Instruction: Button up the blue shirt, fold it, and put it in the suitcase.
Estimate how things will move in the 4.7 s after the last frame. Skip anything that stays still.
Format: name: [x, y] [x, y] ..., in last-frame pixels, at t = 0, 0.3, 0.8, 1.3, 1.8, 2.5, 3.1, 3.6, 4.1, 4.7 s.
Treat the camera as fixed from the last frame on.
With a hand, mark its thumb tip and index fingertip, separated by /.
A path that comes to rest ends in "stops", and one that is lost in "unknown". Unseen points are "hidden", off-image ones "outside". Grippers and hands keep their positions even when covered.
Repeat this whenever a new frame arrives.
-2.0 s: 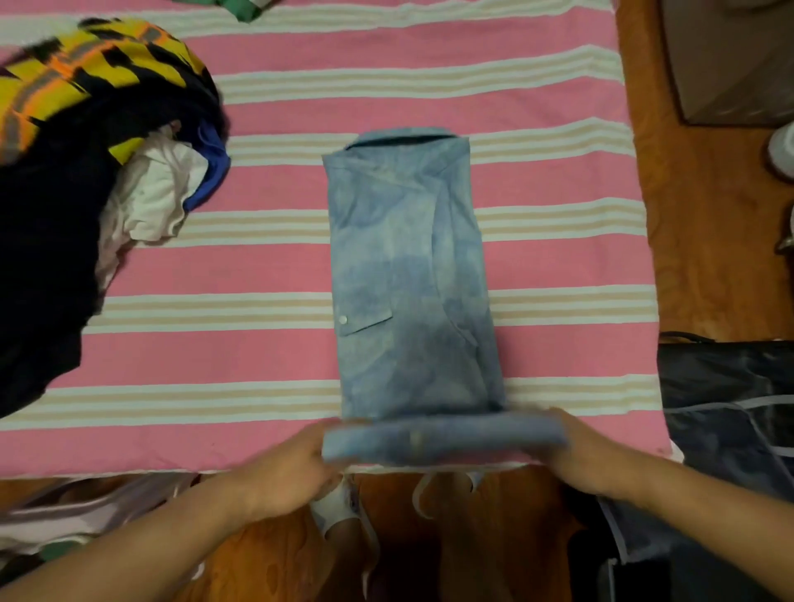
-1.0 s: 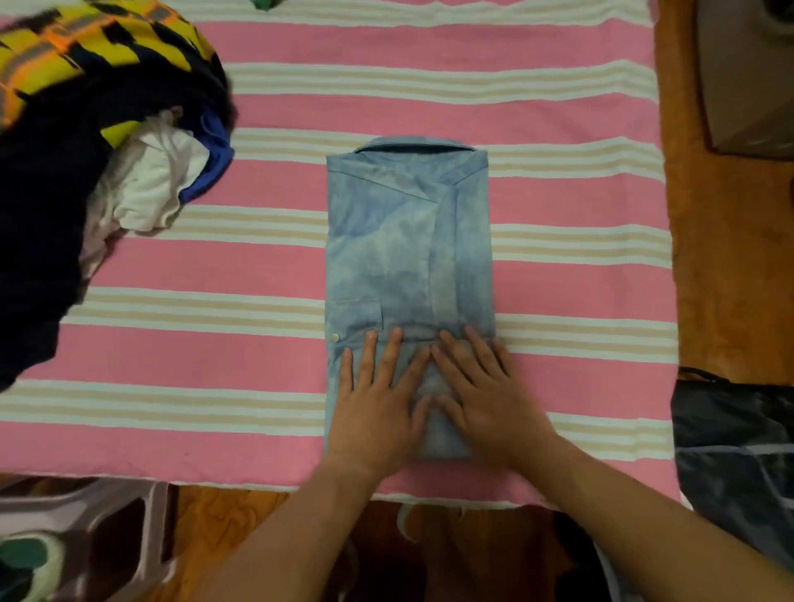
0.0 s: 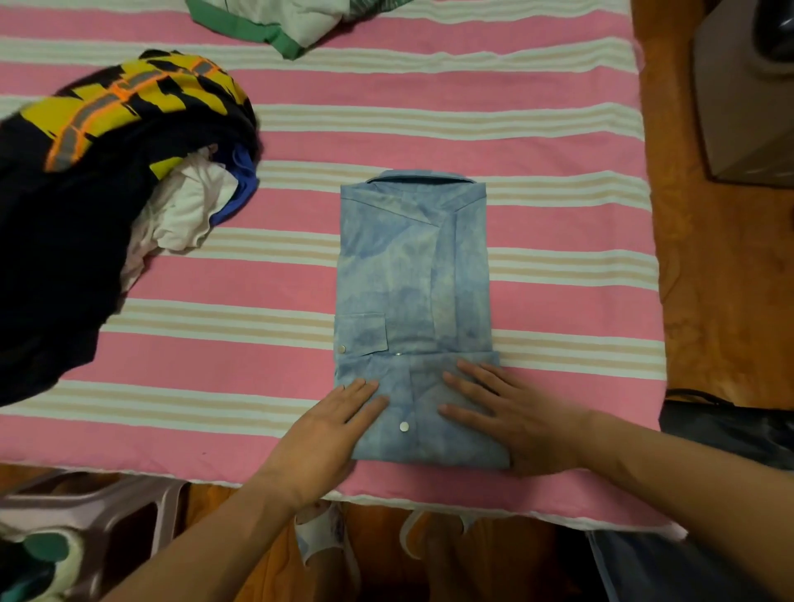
light blue button-up shirt: [414, 320] [416, 318] [417, 313] [411, 339] [409, 383] [446, 314] [393, 316] [386, 326] [380, 321] [364, 318]
left hand: [344, 465]/[384, 399] [345, 437]/[353, 395] [341, 276]/[350, 299] [357, 437]/[366, 401] [360, 475]/[341, 446] [358, 272]/[331, 254] [157, 359]/[164, 335] [180, 339]/[184, 323] [203, 332]/[183, 297] [202, 338]/[188, 289]
right hand: [499, 466]/[445, 398] [483, 422]/[463, 365] [484, 310]/[478, 315] [484, 413]/[480, 389] [465, 477]/[484, 415] [411, 396]/[410, 410] [362, 339]/[361, 342] [214, 316]/[263, 301] [236, 300]/[278, 296] [237, 294]/[256, 292]

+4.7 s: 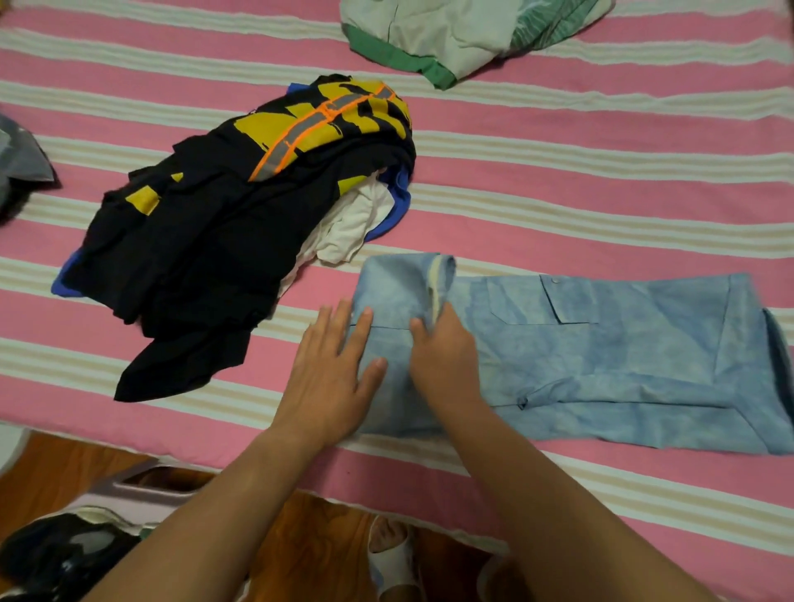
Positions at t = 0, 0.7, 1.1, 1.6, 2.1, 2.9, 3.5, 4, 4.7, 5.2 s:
light blue button-up shirt: [558, 356] [573, 357] [570, 363] [670, 343] [667, 366] [638, 358] [641, 356] [660, 367] [586, 358] [577, 355]
left hand: [382, 358]/[364, 305] [432, 369]/[414, 321] [386, 361]/[357, 333] [666, 354]/[606, 286] [633, 354]/[620, 307] [585, 362]/[573, 316] [667, 394]/[660, 339] [676, 284]/[623, 267] [422, 352]/[394, 298] [401, 269]/[392, 250]
right hand: [416, 316]/[427, 315] [429, 318]/[440, 278] [450, 353]/[469, 308] [669, 300]/[616, 304] [644, 341]/[652, 350] [615, 365]/[617, 325] [755, 380]/[791, 370] [656, 414]/[668, 415] [502, 320]/[521, 315] [437, 316]/[462, 297]

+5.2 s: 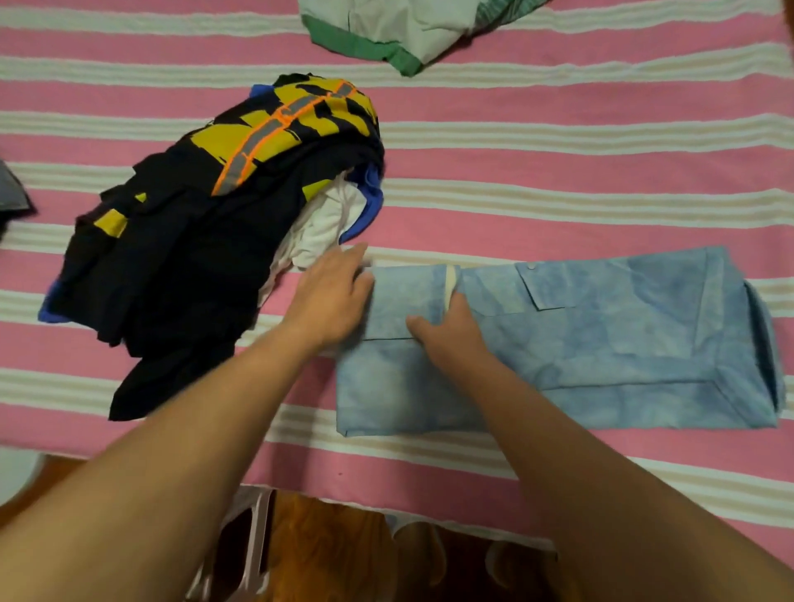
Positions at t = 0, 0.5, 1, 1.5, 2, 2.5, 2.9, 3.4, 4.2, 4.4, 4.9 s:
light blue button-up shirt: [552, 345] [547, 344] [529, 343] [529, 343] [529, 354] [569, 354] [572, 363] [560, 358] [562, 360] [571, 363] [499, 362]
left hand: [371, 272]/[364, 252] [387, 349]/[367, 312] [392, 339]/[363, 300] [356, 293]/[331, 297] [377, 349]/[366, 340] [520, 363]/[523, 354] [489, 347]/[459, 303] [511, 406]/[508, 350] [559, 457]/[550, 382] [512, 349]/[515, 355] [481, 362]/[470, 364]
right hand: [411, 316]/[438, 294] [422, 329]/[437, 318] [401, 338]/[413, 295] [389, 343]/[404, 297] [382, 339]/[376, 295] [499, 315]/[507, 323] [529, 321]/[535, 284] [504, 322]/[507, 286] [672, 318]/[650, 311] [691, 289]/[622, 299] [529, 311]/[509, 309]

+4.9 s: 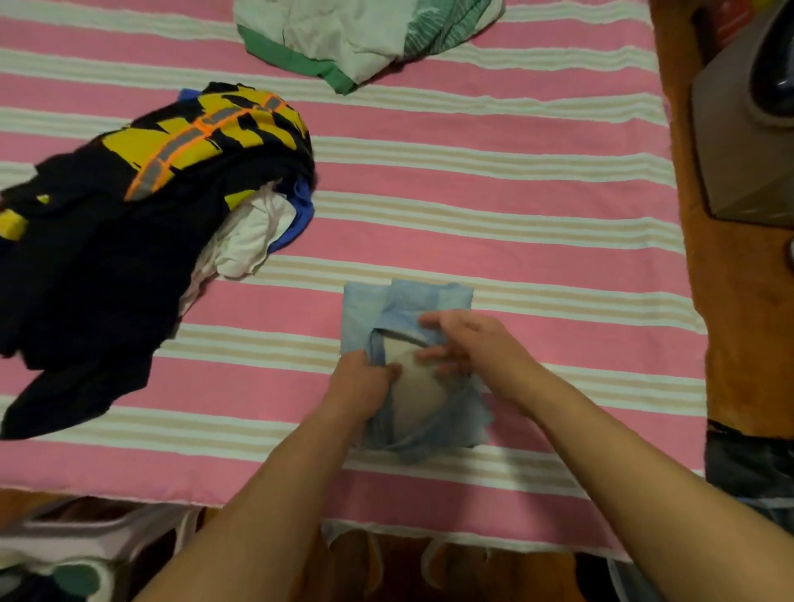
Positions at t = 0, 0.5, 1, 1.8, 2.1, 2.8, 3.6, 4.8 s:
light blue button-up shirt: [413, 366] [359, 362] [359, 360] [493, 442] [480, 441] outside outside outside
left hand: [399, 367]/[390, 370] [317, 354]/[316, 364] [399, 389]/[360, 354] [433, 384]/[403, 353] [440, 386]/[416, 358] outside outside outside
right hand: [437, 319]/[420, 317] [374, 311]/[372, 282] [373, 316]/[364, 279] [523, 442]/[549, 415] [502, 442]/[535, 409] outside outside outside

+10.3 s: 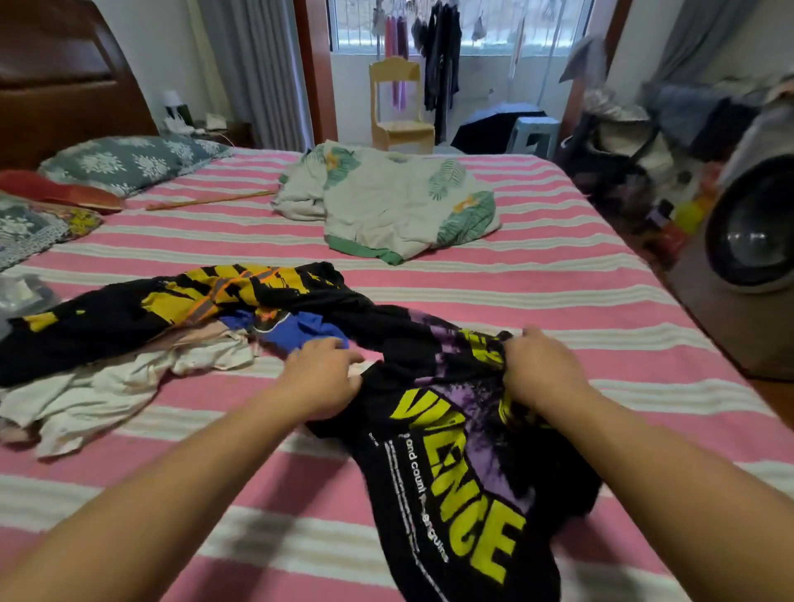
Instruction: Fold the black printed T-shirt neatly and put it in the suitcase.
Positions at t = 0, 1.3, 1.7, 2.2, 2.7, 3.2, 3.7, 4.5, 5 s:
black T-shirt with yellow and purple print: [459, 428] outside outside outside outside outside outside outside [545, 566]
right hand: [520, 365]/[514, 357] outside outside outside outside outside outside outside outside

